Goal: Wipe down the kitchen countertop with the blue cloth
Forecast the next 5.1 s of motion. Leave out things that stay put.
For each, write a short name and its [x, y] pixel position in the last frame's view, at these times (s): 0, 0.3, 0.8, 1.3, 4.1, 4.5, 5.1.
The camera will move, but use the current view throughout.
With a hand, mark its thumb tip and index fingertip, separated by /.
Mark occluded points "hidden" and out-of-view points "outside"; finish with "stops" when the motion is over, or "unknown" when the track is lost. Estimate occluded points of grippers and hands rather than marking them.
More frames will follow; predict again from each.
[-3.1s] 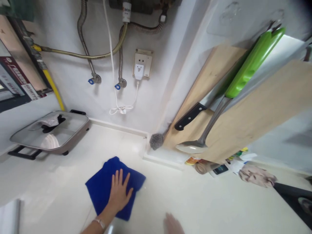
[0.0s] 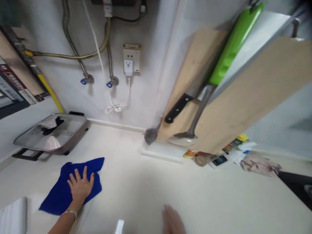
blue cloth: [72, 185] [87, 200] [144, 217] [188, 210] [282, 203] [250, 199] [224, 224]
left hand: [91, 174]/[85, 167] [109, 191]/[104, 180] [163, 224]/[164, 203] [212, 233]/[210, 208] unknown
right hand: [169, 227]/[164, 212] [171, 229]/[166, 212] outside/[193, 228] outside/[218, 230] [264, 185]/[277, 185] [233, 184]/[240, 178] [208, 205]/[214, 195]

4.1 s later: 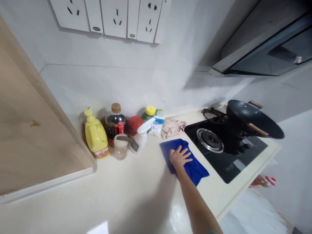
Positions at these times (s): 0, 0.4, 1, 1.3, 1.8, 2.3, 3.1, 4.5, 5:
blue cloth: [184, 161] [164, 175] [137, 233] outside outside [123, 226] outside outside outside
right hand: [174, 151]/[181, 147] [152, 167]/[156, 157] [122, 220]/[129, 201] outside/[92, 226] outside [108, 217]/[115, 198] outside outside/[126, 231] outside

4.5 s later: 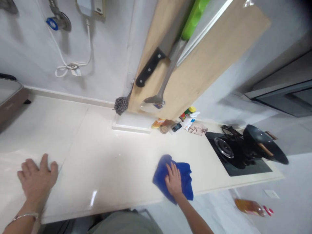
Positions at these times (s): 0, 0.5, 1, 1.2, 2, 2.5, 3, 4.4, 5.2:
blue cloth: [173, 179] [134, 183] [91, 162] [93, 147] [89, 120] [48, 130] [41, 162] [126, 176] [129, 175]
right hand: [168, 176]/[167, 165] [121, 189]/[122, 170] [76, 169]/[74, 153] [81, 149]/[81, 137] [79, 118]/[83, 109] [26, 137]/[22, 126] [20, 184]/[4, 176] [143, 172]/[141, 167] [147, 168]/[144, 164]

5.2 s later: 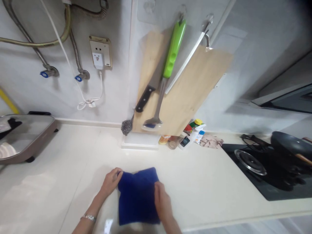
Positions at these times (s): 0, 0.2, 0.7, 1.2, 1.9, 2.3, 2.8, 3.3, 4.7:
blue cloth: [138, 196] [141, 192] [143, 189] [154, 179] [159, 167] [151, 187] [175, 198] [190, 176] [115, 193]
left hand: [123, 172]/[123, 174] [123, 166]/[124, 162] [126, 174]/[126, 175] [134, 159]/[131, 159] [137, 172]/[134, 168] [125, 172]/[124, 165] [113, 166]/[108, 158] [114, 166]/[108, 158] [70, 178]/[69, 169]
right hand: [156, 188]/[153, 184] [164, 179]/[165, 173] [130, 218]/[127, 213] [186, 184]/[183, 181] [189, 190]/[184, 188] [145, 185]/[144, 174] [166, 199]/[166, 185] [180, 167]/[183, 161] [104, 206]/[105, 185]

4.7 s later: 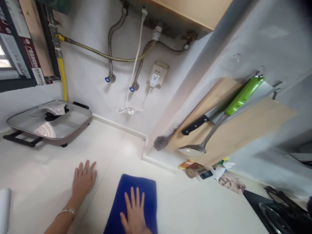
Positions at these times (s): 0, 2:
blue cloth: [134, 205] [158, 203]
left hand: [95, 172]/[95, 163] [138, 186]/[140, 174]
right hand: [121, 215]/[126, 193] [147, 218]/[151, 196]

